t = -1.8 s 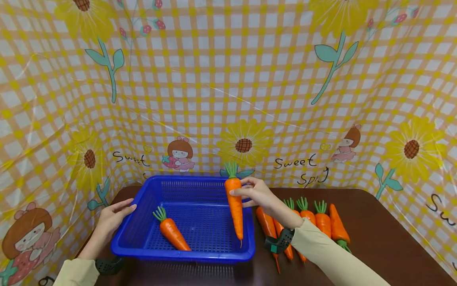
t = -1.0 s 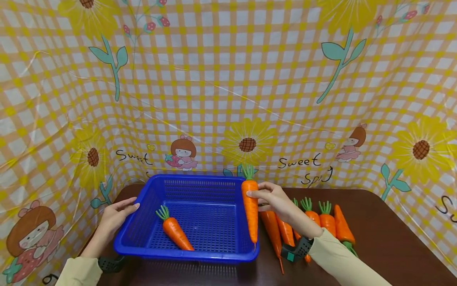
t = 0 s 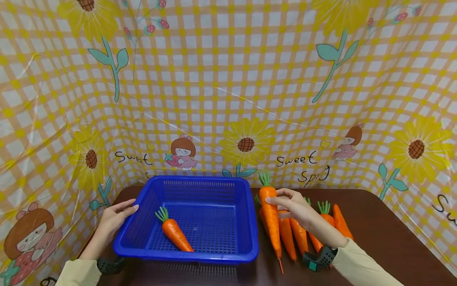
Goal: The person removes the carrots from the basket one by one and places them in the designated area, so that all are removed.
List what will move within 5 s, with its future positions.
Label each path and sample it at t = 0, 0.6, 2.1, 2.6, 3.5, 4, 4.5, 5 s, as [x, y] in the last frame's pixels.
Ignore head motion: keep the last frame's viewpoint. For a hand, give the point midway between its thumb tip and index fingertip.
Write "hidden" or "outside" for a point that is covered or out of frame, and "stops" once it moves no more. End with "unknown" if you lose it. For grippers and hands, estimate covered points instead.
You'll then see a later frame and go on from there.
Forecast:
orange toy carrot with green top: [271, 214] [286, 221] [317, 233] [332, 233] [354, 232] [358, 232] stops
right hand: [281, 196] [295, 201] [329, 214] [343, 214] [365, 212] [371, 214] [372, 215] [373, 217]

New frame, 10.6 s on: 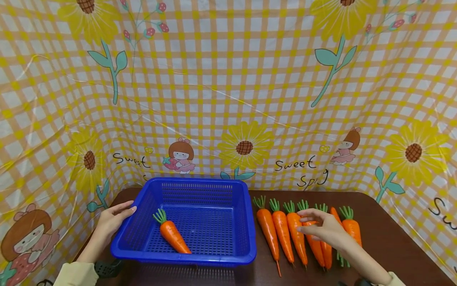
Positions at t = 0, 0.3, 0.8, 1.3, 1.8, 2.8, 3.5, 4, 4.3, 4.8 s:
right hand: [307, 218] [297, 215] [282, 212] [271, 210] [260, 211] [226, 207] [204, 203] [191, 207] [185, 209] [181, 218]

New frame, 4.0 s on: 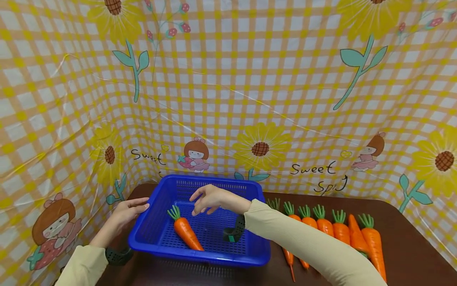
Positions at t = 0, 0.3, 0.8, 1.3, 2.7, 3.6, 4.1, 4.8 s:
right hand: [205, 206] [199, 207] [194, 216] [197, 221] [196, 231] stops

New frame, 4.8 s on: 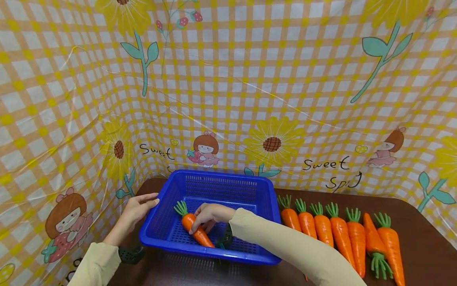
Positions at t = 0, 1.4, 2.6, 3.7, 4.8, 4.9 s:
orange toy carrot with green top: [196, 230] [207, 212] [224, 203] [247, 211] [274, 212] [277, 212]
right hand: [204, 227] [213, 204] [229, 192] [252, 199] [280, 197] [282, 196]

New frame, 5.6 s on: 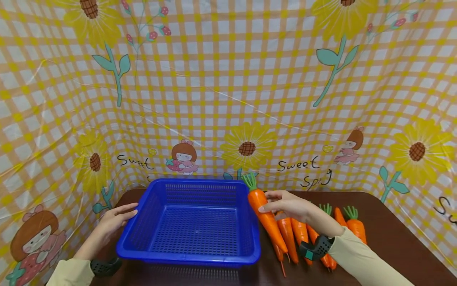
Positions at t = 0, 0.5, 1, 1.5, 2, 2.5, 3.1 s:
orange toy carrot with green top: [266, 217] [275, 223] [286, 223] [301, 224] [318, 222] [334, 224] [351, 229]
right hand: [273, 199] [283, 202] [294, 205] [311, 205] [329, 204] [346, 207] [363, 211]

